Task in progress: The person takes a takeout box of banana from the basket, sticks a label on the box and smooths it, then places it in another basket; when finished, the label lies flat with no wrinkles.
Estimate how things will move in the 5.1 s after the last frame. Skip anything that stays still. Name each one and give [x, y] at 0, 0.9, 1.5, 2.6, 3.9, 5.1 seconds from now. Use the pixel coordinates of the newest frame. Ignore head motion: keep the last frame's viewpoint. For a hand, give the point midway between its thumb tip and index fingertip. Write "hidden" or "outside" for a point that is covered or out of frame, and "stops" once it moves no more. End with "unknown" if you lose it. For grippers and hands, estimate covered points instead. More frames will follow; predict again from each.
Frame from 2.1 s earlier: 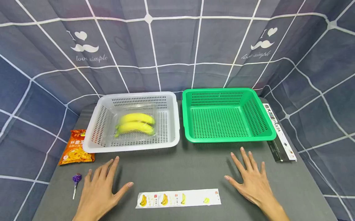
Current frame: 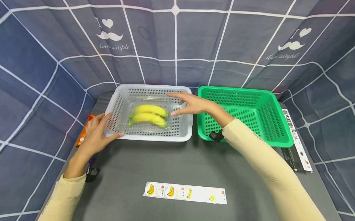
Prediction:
clear plastic box of bananas: [148, 115] [148, 115] [146, 115] [150, 112] [164, 110] [183, 133]
right hand: [167, 105] [160, 109] [158, 109] [162, 103] [188, 102] [212, 127]

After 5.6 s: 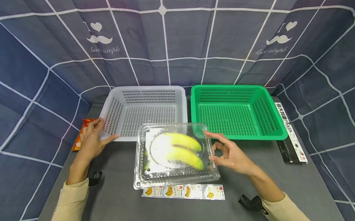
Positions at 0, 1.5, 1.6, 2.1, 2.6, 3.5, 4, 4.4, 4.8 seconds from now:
clear plastic box of bananas: [176, 155] [185, 166] stops
left hand: [107, 127] [107, 127] [107, 126] [108, 128] [111, 132] [146, 184] [148, 189] [148, 188] [144, 192]
right hand: [206, 147] [209, 163] stops

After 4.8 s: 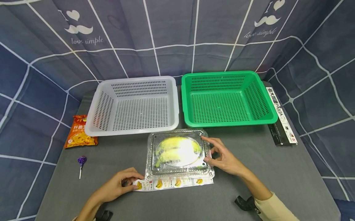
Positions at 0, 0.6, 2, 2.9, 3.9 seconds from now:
strip of banana labels: [173, 182] [166, 188] [177, 170] [185, 150] [189, 139]
banana label sticker: [184, 182] [177, 187] hidden hidden [195, 144]
left hand: [139, 184] [135, 196] [145, 159] [155, 135] [160, 123]
right hand: [202, 149] [204, 151] [203, 156] [195, 152] [193, 140]

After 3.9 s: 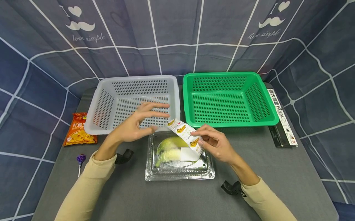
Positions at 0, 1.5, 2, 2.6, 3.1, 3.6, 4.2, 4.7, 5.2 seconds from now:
strip of banana labels: [190, 140] [196, 121] [207, 126] [204, 126] [204, 127] [204, 127] [204, 128] [204, 129] [200, 135]
banana label sticker: [196, 145] [189, 139] [180, 154] stops
left hand: [161, 123] [173, 139] [170, 151] [175, 159] [175, 164] [174, 164] [174, 164] [173, 162] [164, 153]
right hand: [194, 140] [201, 130] [210, 126] [208, 127] [207, 128] [208, 128] [208, 128] [208, 128] [201, 136]

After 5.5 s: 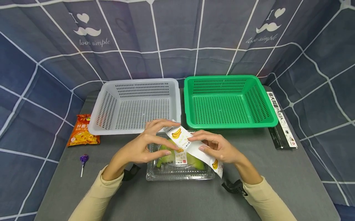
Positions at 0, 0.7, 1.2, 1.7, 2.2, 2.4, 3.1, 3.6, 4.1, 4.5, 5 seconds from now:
strip of banana labels: [191, 147] [189, 151] [182, 157] [169, 164] [162, 177] [157, 181] [155, 186] stops
left hand: [171, 153] [168, 155] [153, 158] [139, 170] [131, 179] [128, 183] [128, 188] [135, 166] [151, 160] [153, 163] [153, 164]
right hand: [194, 145] [193, 148] [196, 152] [201, 152] [205, 152] [206, 153] [205, 155] [205, 155] [205, 155] [221, 142] [254, 118]

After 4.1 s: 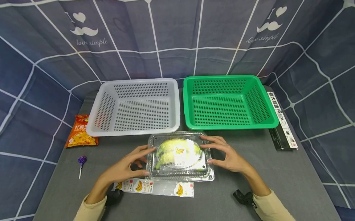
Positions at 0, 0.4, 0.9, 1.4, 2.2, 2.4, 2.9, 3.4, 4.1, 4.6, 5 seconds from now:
clear plastic box of bananas: [179, 156] [179, 157] [180, 157] [180, 156] [183, 164] [185, 165] [188, 144] [200, 106] [212, 92] [217, 91] [222, 92]
banana label sticker: [180, 156] [180, 156] [180, 157] [180, 156] [183, 164] [184, 164] [188, 144] [198, 105] [212, 90] [218, 88] [225, 90]
left hand: [149, 162] [151, 165] [151, 166] [152, 166] [152, 170] [151, 170] [149, 148] [165, 112] [184, 93] [193, 92] [203, 93]
right hand: [204, 157] [221, 144] [254, 119] [256, 117] stops

